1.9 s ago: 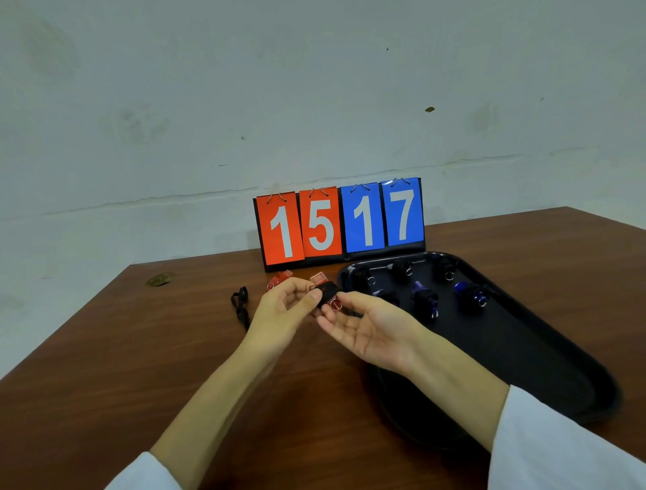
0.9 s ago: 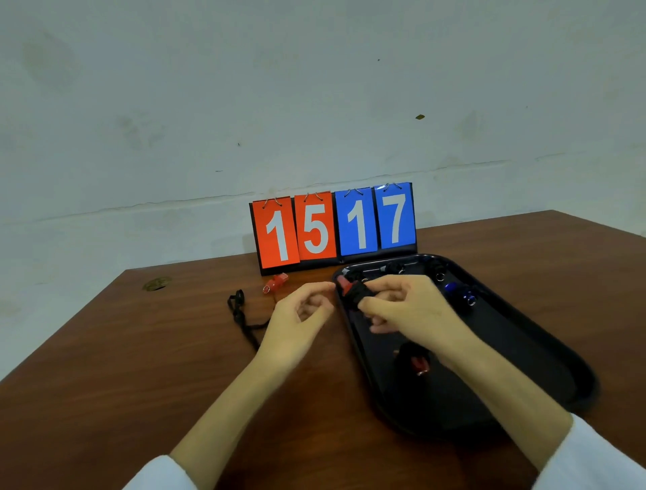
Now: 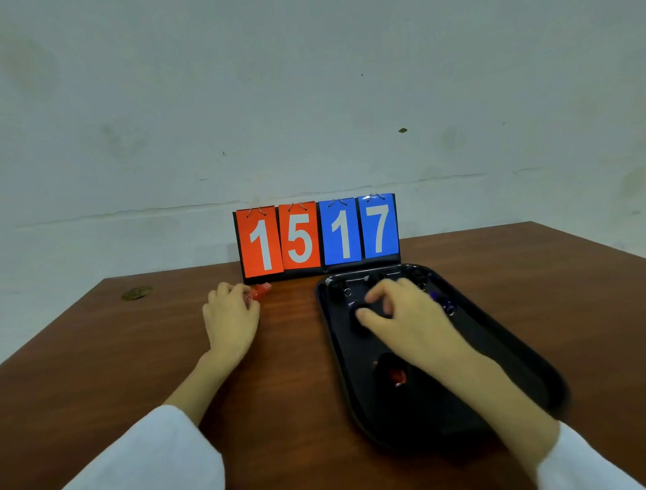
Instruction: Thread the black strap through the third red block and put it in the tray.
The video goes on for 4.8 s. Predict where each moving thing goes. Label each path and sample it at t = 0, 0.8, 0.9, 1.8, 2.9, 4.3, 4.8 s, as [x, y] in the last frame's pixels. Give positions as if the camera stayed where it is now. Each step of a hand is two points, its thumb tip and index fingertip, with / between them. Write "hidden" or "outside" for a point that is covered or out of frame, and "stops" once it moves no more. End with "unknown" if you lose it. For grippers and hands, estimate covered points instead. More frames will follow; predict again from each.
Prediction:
red whistle with black strap: [257, 292] [307, 285] [309, 287] [386, 244] [348, 251] [320, 303] [294, 302]
left hand: [251, 296]/[248, 287] [314, 295]/[309, 282] [318, 299]/[314, 283] [198, 292]/[203, 301] [235, 293]/[219, 276] [294, 298]/[301, 300] [292, 296]/[299, 294]
right hand: [356, 306]/[363, 294] [309, 283]/[306, 290] [311, 284]/[305, 291] [381, 232]/[391, 243] [341, 256]/[339, 253] [330, 305]/[329, 301] [309, 306]/[303, 295]

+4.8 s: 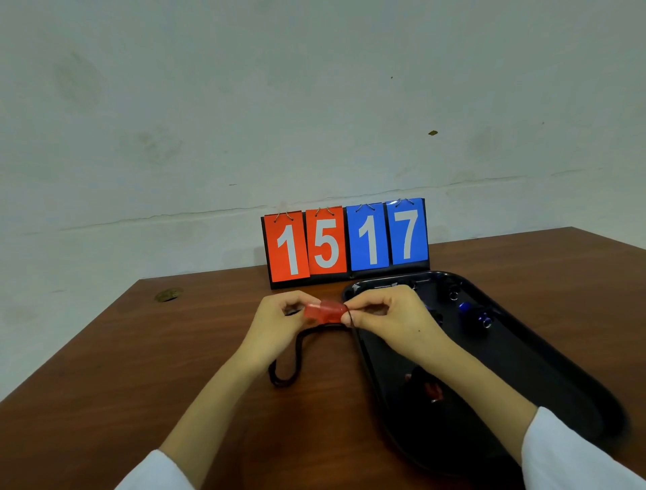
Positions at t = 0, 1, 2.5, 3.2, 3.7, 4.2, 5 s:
red whistle with black strap: [326, 312] [325, 320] [325, 305] [329, 350] [328, 299] [350, 316] [329, 303]
left hand: [322, 304]/[329, 302] [329, 302]/[326, 335] [328, 307]/[333, 329] [344, 325]/[333, 334] [324, 295]/[332, 322] [345, 316]/[341, 343] [321, 305]/[330, 320]
right hand: [341, 316]/[334, 304] [342, 321]/[337, 318] [339, 315]/[338, 315] [341, 346]/[345, 341] [341, 307]/[341, 307] [357, 311]/[362, 308] [339, 318]/[340, 321]

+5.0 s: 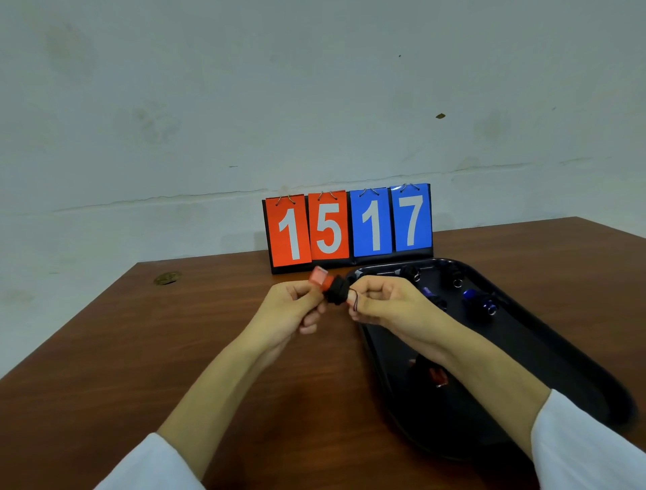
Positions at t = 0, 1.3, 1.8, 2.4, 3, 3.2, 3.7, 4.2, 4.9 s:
red whistle with black strap: [332, 286] [340, 287] [342, 298] [347, 290] [346, 291] [349, 294] [349, 297] [342, 292] [344, 299]
left hand: [324, 289]/[333, 304] [331, 289]/[332, 275] [332, 303]/[335, 294] [336, 296]/[339, 281] [335, 294]/[335, 279] [337, 299]/[344, 283] [337, 300]/[343, 294] [332, 290]/[334, 280] [332, 296]/[331, 279]
right hand: [343, 301]/[343, 304] [344, 303]/[338, 309] [345, 309]/[344, 317] [348, 301]/[345, 310] [346, 304]/[341, 313] [348, 307]/[345, 316] [346, 315]/[339, 320] [339, 313]/[334, 320] [341, 317]/[338, 330]

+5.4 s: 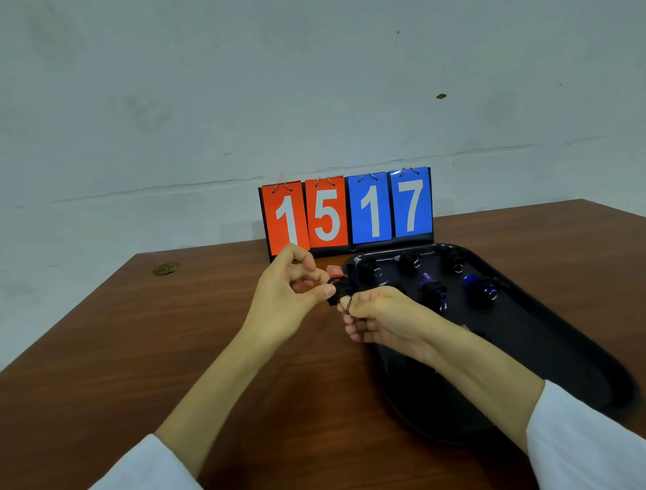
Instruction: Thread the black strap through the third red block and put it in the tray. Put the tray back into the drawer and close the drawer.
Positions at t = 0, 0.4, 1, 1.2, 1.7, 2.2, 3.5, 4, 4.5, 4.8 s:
red whistle with black strap: [340, 286] [338, 284] [341, 288] [339, 283] [332, 289] [412, 282] hidden [524, 338] stops
black plastic tray: [483, 336] [483, 336] [483, 336] [483, 336] [483, 336] [483, 336] [483, 336] [459, 340] [464, 349] [530, 374]
left hand: [335, 286]/[317, 269] [326, 276]/[312, 275] [325, 296]/[327, 288] [322, 281]/[331, 277] [322, 277]/[326, 265] [428, 263]/[420, 249] [449, 360]/[433, 302] [355, 300]/[350, 301] [360, 306]/[361, 311] [402, 317]/[400, 318]
right hand: [337, 305]/[332, 312] [334, 302]/[329, 311] [339, 306]/[337, 316] [340, 303]/[337, 312] [332, 306]/[328, 318] [449, 280]/[433, 271] [491, 307]/[483, 290] [520, 287]/[529, 291] [534, 294]/[532, 296] [605, 310]/[605, 309]

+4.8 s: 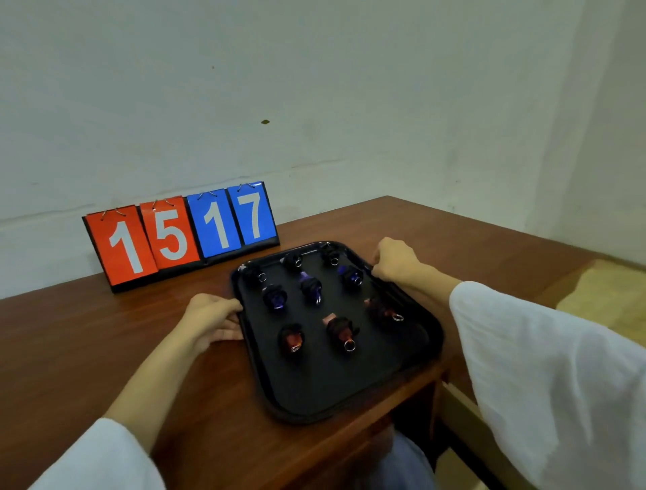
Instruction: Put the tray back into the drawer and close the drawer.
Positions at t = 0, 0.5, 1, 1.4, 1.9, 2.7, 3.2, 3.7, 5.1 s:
black plastic tray: [332, 325] [485, 349] outside outside outside outside outside [615, 427] [621, 455]
left hand: [242, 310]/[241, 311] [369, 311]/[372, 318] [563, 386]/[568, 389] [634, 452]/[642, 448] [601, 452]/[573, 423] [593, 444]/[563, 421] [538, 416]/[523, 407] [535, 417]/[523, 409] [529, 400]/[532, 379]
right hand: [378, 269]/[380, 269] [539, 282]/[536, 279] outside outside outside outside outside/[638, 343] [624, 367]/[613, 359] [566, 380]/[561, 376]

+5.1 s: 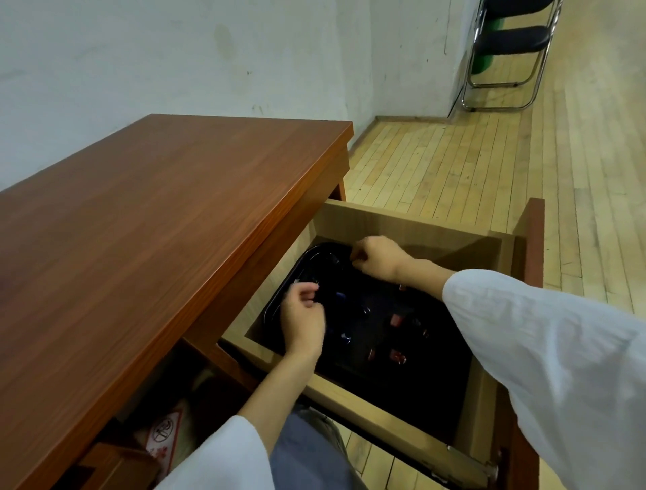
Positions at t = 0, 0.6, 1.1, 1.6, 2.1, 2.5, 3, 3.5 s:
wooden desk drawer: [384, 328] [384, 328] [384, 328] [384, 328] [384, 328] [372, 316] [343, 298] [322, 264]
left hand: [320, 305]/[319, 281] [343, 331]/[354, 319] [388, 366]/[400, 344] [401, 373]/[412, 341] [474, 299]/[483, 288] [559, 354]/[558, 352] [421, 298]/[419, 298] [306, 278]/[310, 270]
right hand: [356, 263]/[354, 259] [354, 309]/[357, 295] [408, 334]/[403, 310] [407, 332]/[407, 311] [562, 239]/[546, 247] [523, 345]/[527, 353] [424, 301]/[426, 303] [320, 272]/[328, 269]

